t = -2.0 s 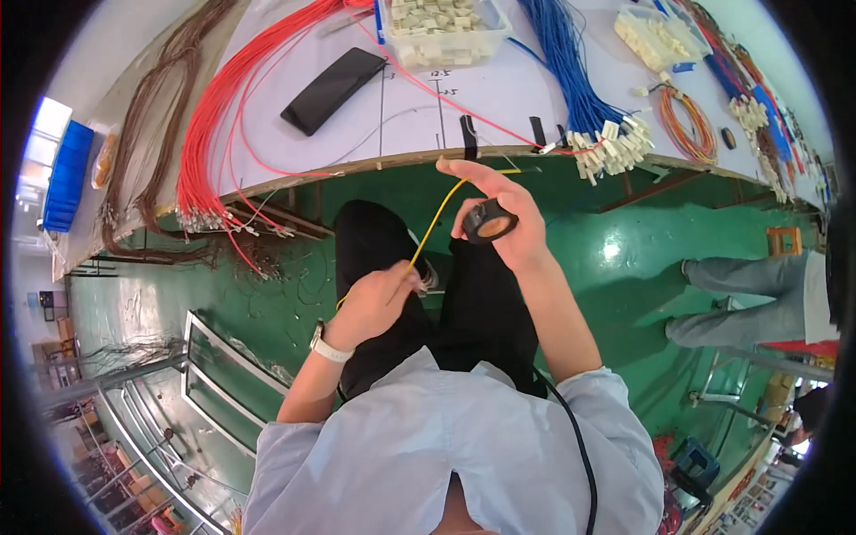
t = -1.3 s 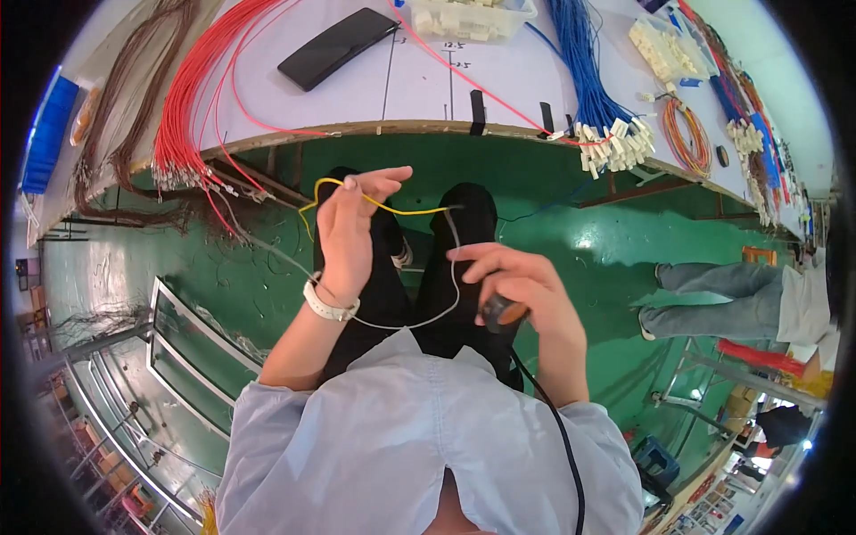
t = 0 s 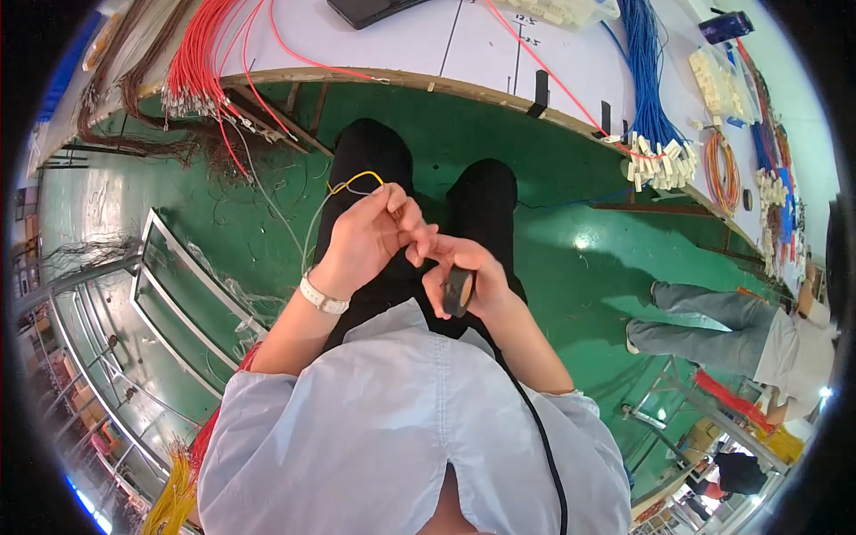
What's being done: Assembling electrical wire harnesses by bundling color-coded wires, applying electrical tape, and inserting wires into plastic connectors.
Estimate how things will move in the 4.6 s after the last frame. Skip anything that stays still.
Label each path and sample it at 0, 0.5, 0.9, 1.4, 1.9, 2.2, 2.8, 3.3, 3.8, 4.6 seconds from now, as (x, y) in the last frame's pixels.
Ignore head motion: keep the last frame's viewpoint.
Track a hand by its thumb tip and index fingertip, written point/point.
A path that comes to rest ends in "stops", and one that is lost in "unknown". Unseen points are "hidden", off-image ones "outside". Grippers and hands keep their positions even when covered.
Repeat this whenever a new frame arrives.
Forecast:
black electrical tape roll: (459, 290) (469, 251) (471, 224) (462, 225) (392, 245) (409, 262) (420, 267) (428, 273) (414, 267) (363, 229)
yellow, gray and red wire harness: (377, 182) (393, 198) (413, 215) (392, 196) (400, 225) (406, 225) (405, 233) (416, 229) (414, 203) (362, 209)
left hand: (394, 190)/(401, 213) (386, 199)/(402, 212) (385, 242)/(386, 259) (382, 233)/(384, 247) (388, 257)/(391, 269) (391, 274)/(395, 293) (397, 281)/(398, 309) (398, 275)/(401, 298) (386, 249)/(389, 242) (349, 243)/(353, 266)
right hand: (461, 252)/(420, 264) (469, 215)/(451, 225) (470, 185)/(435, 196) (470, 196)/(440, 205) (406, 245)/(376, 229) (427, 276)/(384, 243) (441, 284)/(394, 258) (443, 293)/(408, 266) (431, 294)/(421, 202) (401, 206)/(383, 201)

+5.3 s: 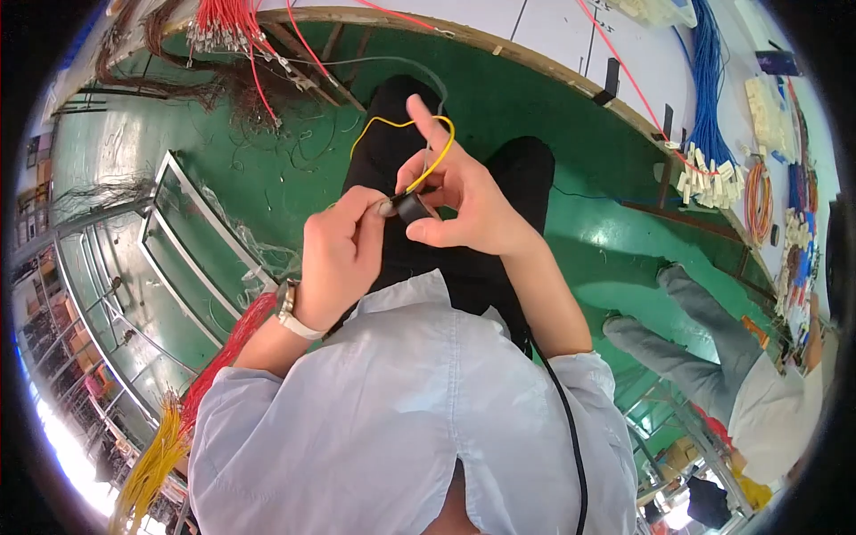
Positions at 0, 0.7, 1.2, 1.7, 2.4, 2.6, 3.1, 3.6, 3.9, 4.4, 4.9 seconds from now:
black electrical tape roll: (416, 210) (374, 195) (450, 215) (506, 132) (582, 21) stops
yellow, gray and red wire harness: (445, 147) (483, 155) (475, 170) (379, 179) (407, 219) (452, 221) (404, 189) (444, 217) (451, 194) (436, 229) (417, 217)
left hand: (382, 208)/(385, 210) (409, 220)/(407, 209) (393, 199)/(398, 192) (359, 225)/(370, 223) (461, 280)/(459, 244) (409, 222)/(389, 215) (480, 229)/(465, 220) (443, 176)/(450, 153) (435, 164)/(451, 140) (290, 207)/(293, 209) (380, 221)/(373, 202)
right hand: (415, 239)/(411, 114) (397, 213)/(462, 77) (418, 215)/(422, 197) (659, 192)/(643, 199) (608, 215)/(588, 203) (694, 284)/(696, 279) (487, 183)/(472, 190) (507, 184)/(496, 186) (470, 187)/(458, 200) (667, 258)/(661, 262) (487, 166)/(485, 180)

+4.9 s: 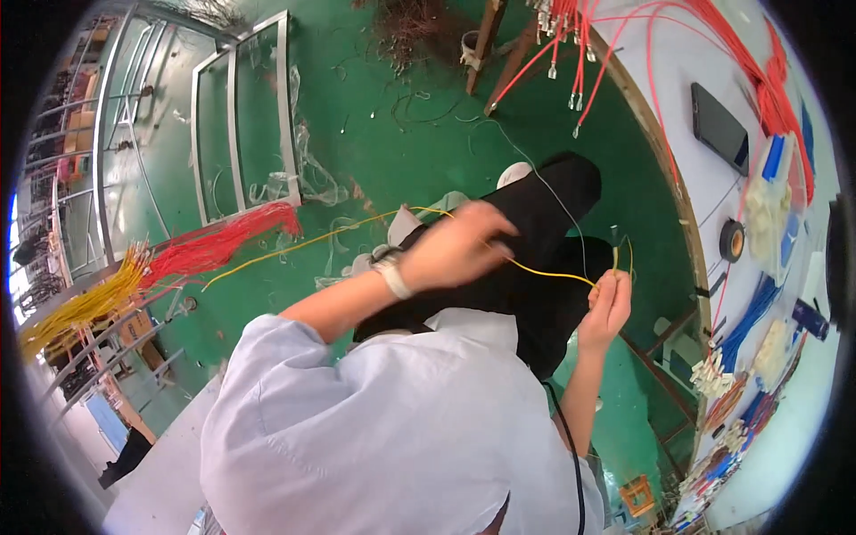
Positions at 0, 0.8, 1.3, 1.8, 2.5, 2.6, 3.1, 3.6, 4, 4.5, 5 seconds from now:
yellow, gray and red wire harness: (528, 269) (511, 194) (560, 245) (640, 300) (670, 363) (673, 372) (710, 400) (721, 415) (769, 421) (742, 493) outside
left hand: (496, 248)/(501, 229) (515, 208)/(514, 200) (467, 223)/(451, 210) (569, 236)/(577, 228) (686, 363)/(663, 365) (686, 356)/(661, 364) (673, 284)/(669, 277) (710, 332)/(689, 350) (797, 407)/(780, 398) (718, 493)/(711, 496) outside/(621, 525)
right hand: (609, 276)/(599, 283) (527, 225)/(530, 224) (585, 230)/(587, 232) (630, 348)/(629, 346) (646, 366)/(675, 335) (642, 362)/(681, 337) (719, 499)/(717, 482) (776, 411)/(770, 414) (785, 385)/(787, 371) (745, 512)/(753, 500) outside

